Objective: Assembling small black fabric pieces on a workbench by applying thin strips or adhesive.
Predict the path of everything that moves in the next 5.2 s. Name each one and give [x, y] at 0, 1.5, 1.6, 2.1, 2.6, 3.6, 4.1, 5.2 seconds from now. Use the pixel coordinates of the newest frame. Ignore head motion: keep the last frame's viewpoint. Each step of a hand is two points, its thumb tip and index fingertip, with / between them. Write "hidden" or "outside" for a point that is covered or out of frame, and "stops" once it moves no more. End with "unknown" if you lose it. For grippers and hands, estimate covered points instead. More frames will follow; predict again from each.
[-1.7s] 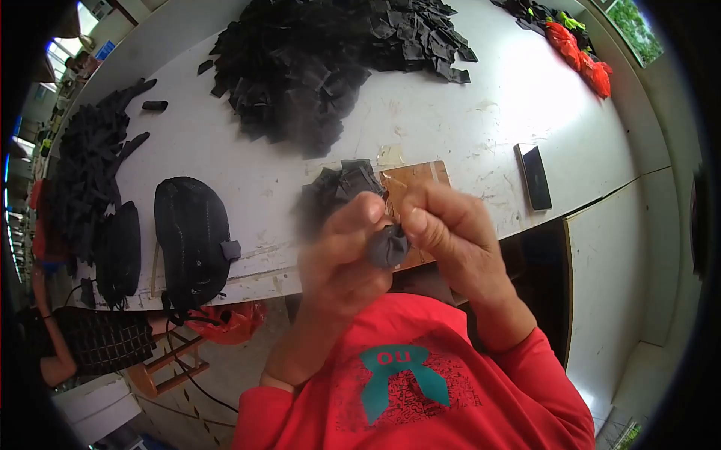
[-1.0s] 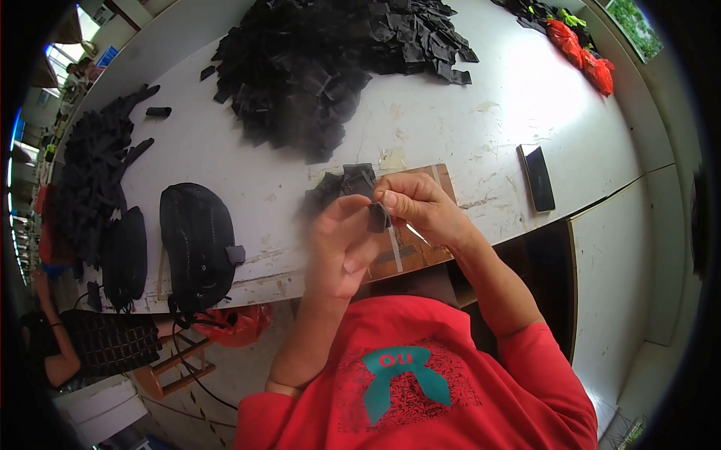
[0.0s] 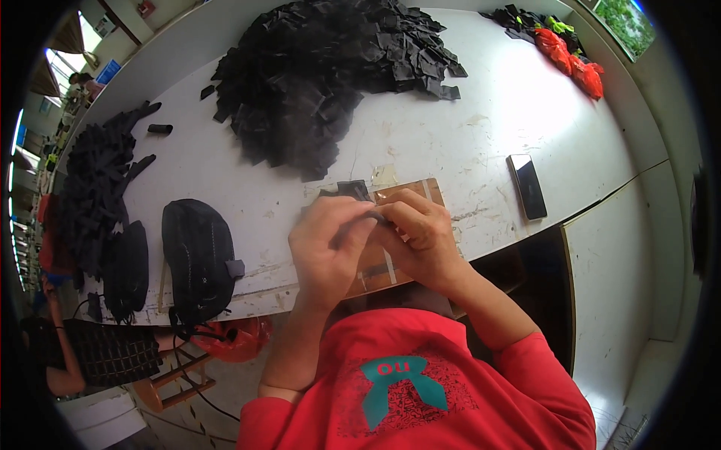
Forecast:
small black fabric piece: [373, 216] [356, 223] [355, 225] [360, 224] [369, 218] [373, 231] [382, 250] hidden
left hand: [369, 223]/[364, 207] [322, 219]/[331, 213] [319, 219]/[330, 213] [359, 222]/[355, 206] [367, 219]/[361, 215] [369, 256]/[361, 241] [373, 268]/[366, 269] [347, 193]/[335, 189]
right hand: [371, 231]/[378, 218] [382, 234]/[377, 214] [376, 237]/[378, 209] [372, 237]/[372, 214] [370, 231]/[375, 216] [396, 228]/[388, 249] [389, 271]/[397, 261] [474, 286]/[474, 285]

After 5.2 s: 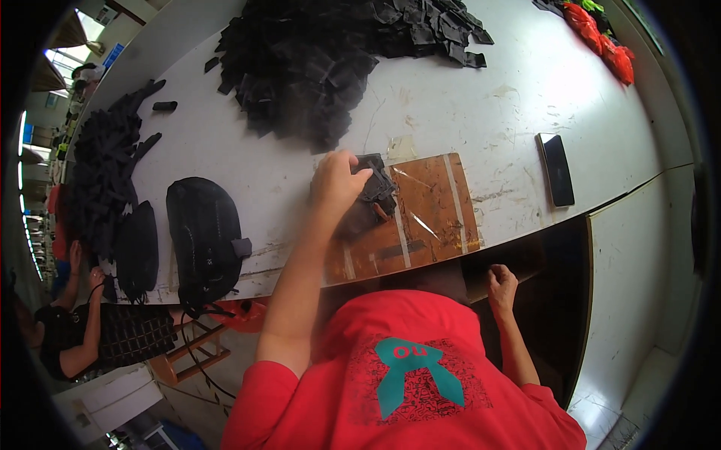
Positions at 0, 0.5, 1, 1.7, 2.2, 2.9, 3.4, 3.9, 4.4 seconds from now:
small black fabric piece: hidden [350, 228] [381, 252] [385, 246] [387, 253] [378, 204] [360, 212] [372, 203] [377, 204]
left hand: [361, 165]/[348, 161] [333, 218]/[331, 212] [371, 248]/[372, 246] [383, 257]/[382, 253] [382, 257]/[377, 243] [364, 208]/[364, 187] [329, 211]/[336, 189] [360, 209]/[360, 196] [366, 211]/[367, 201]
right hand: [493, 269]/[493, 268] [378, 274]/[386, 255] [383, 255]/[393, 251] [390, 267]/[392, 255] [404, 248]/[397, 251] [386, 190]/[386, 209] [373, 232]/[387, 201] [388, 210]/[397, 201] [385, 215]/[390, 205]

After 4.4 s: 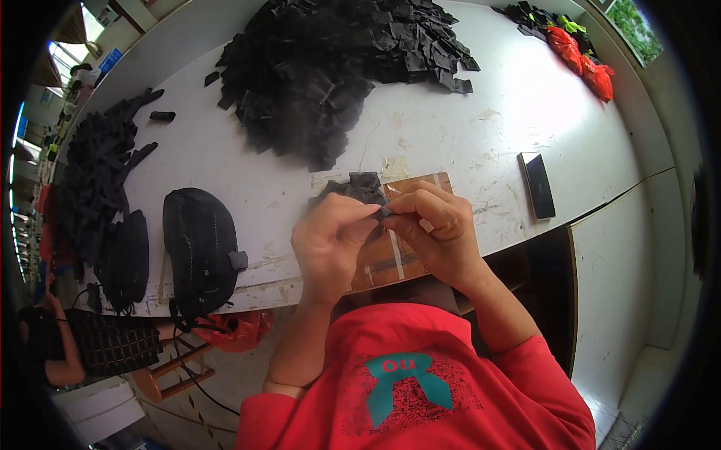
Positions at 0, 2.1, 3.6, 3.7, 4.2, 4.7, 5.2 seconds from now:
small black fabric piece: hidden [395, 258] [385, 243] [384, 233] [379, 215] [373, 223] [371, 198]
left hand: [372, 219]/[373, 210] [396, 267]/[397, 266] [358, 234]/[364, 221] [352, 226]/[363, 212] [382, 214]/[382, 190] [337, 220]/[343, 215] [349, 204]/[348, 202]
right hand: [389, 223]/[394, 214] [406, 267]/[412, 260] [398, 213]/[399, 238] [395, 200]/[399, 228] [391, 237]/[404, 200] [393, 221]/[398, 209] [403, 212]/[410, 211]

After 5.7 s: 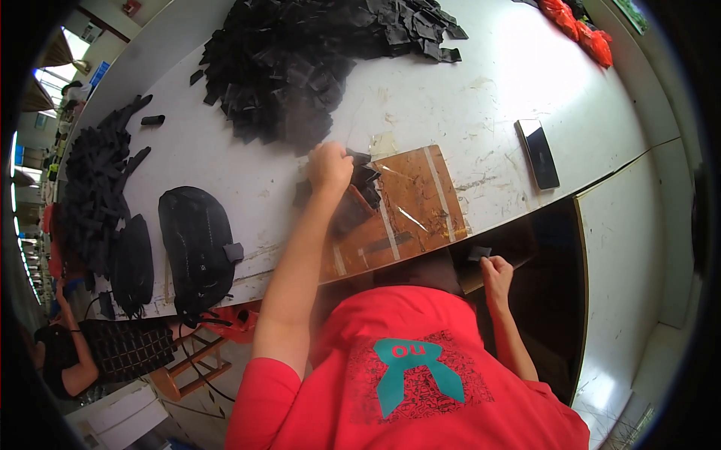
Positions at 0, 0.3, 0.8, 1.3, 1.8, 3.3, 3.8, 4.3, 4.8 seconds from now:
small black fabric piece: hidden [328, 194] [358, 234] [366, 235] [372, 239] [345, 199] [486, 203] hidden hidden
left hand: [346, 156]/[335, 152] [318, 189]/[321, 181] [340, 234]/[347, 236] [364, 244]/[362, 238] [359, 239]/[356, 222] [319, 200]/[323, 188] [310, 170]/[310, 164] [349, 170]/[344, 163] [345, 244]/[343, 240]
right hand: [482, 254]/[480, 265] [410, 271]/[417, 263] [367, 249]/[380, 251] [373, 250]/[377, 234] [387, 229]/[382, 231] [369, 203]/[375, 192] [495, 207]/[492, 214] [457, 260]/[464, 249] [368, 245]/[377, 230]

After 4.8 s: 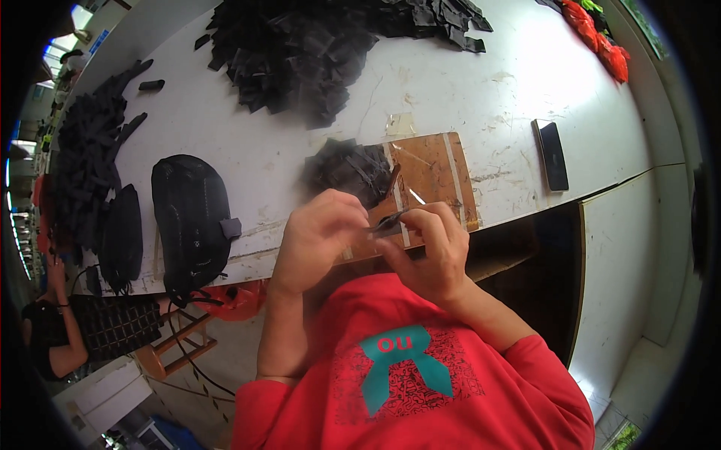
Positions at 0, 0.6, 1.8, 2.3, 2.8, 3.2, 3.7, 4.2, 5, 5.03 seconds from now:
small black fabric piece: [386, 225] [392, 220] [394, 215] [385, 223] [384, 173] [368, 169] [375, 183] [471, 150] hidden hidden
left hand: [360, 232]/[359, 227] [380, 224]/[381, 222] [382, 228]/[377, 202] [362, 209]/[363, 175] [380, 172]/[379, 143] [325, 171]/[335, 158] [343, 181]/[346, 167] [336, 150]/[336, 141] [303, 165]/[304, 159] [306, 174]/[308, 168]
right hand: [386, 235]/[399, 220] [407, 238]/[408, 232] [407, 216]/[405, 214] [400, 186]/[402, 209] [403, 186]/[410, 161] [394, 189]/[401, 161] [405, 188]/[405, 173] [484, 175]/[485, 176] [396, 256]/[405, 240] [380, 255]/[390, 237]

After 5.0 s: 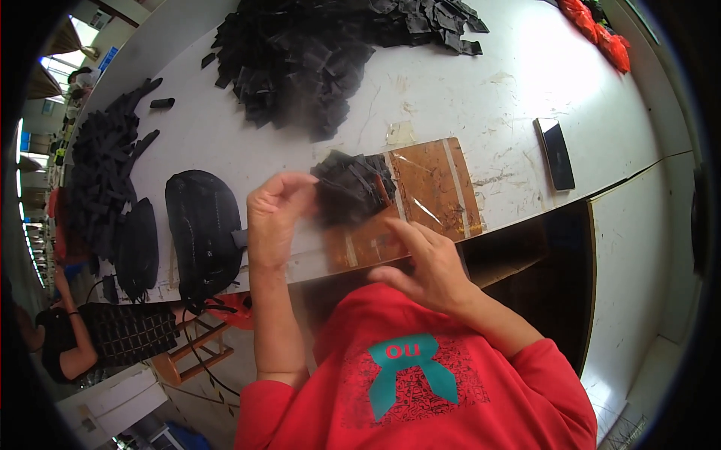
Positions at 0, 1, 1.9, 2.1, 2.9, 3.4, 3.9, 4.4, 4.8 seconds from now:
small black fabric piece: [332, 193] [378, 229] [383, 221] [382, 225] [380, 192] [371, 187] [366, 182] [357, 192] [359, 181]
left hand: [308, 185]/[309, 179] [376, 232]/[376, 233] [372, 226]/[365, 208] [366, 222]/[363, 212] [356, 198]/[360, 167] [342, 179]/[359, 154] [375, 189]/[364, 148] [319, 187]/[323, 183] [358, 182]/[356, 176]
right hand: [380, 260]/[389, 243] [389, 242]/[392, 228] [396, 217]/[390, 208] [394, 219]/[396, 226] [387, 159]/[391, 183] [375, 159]/[391, 185] [394, 195]/[401, 162] [385, 192]/[386, 177] [382, 192]/[391, 183]

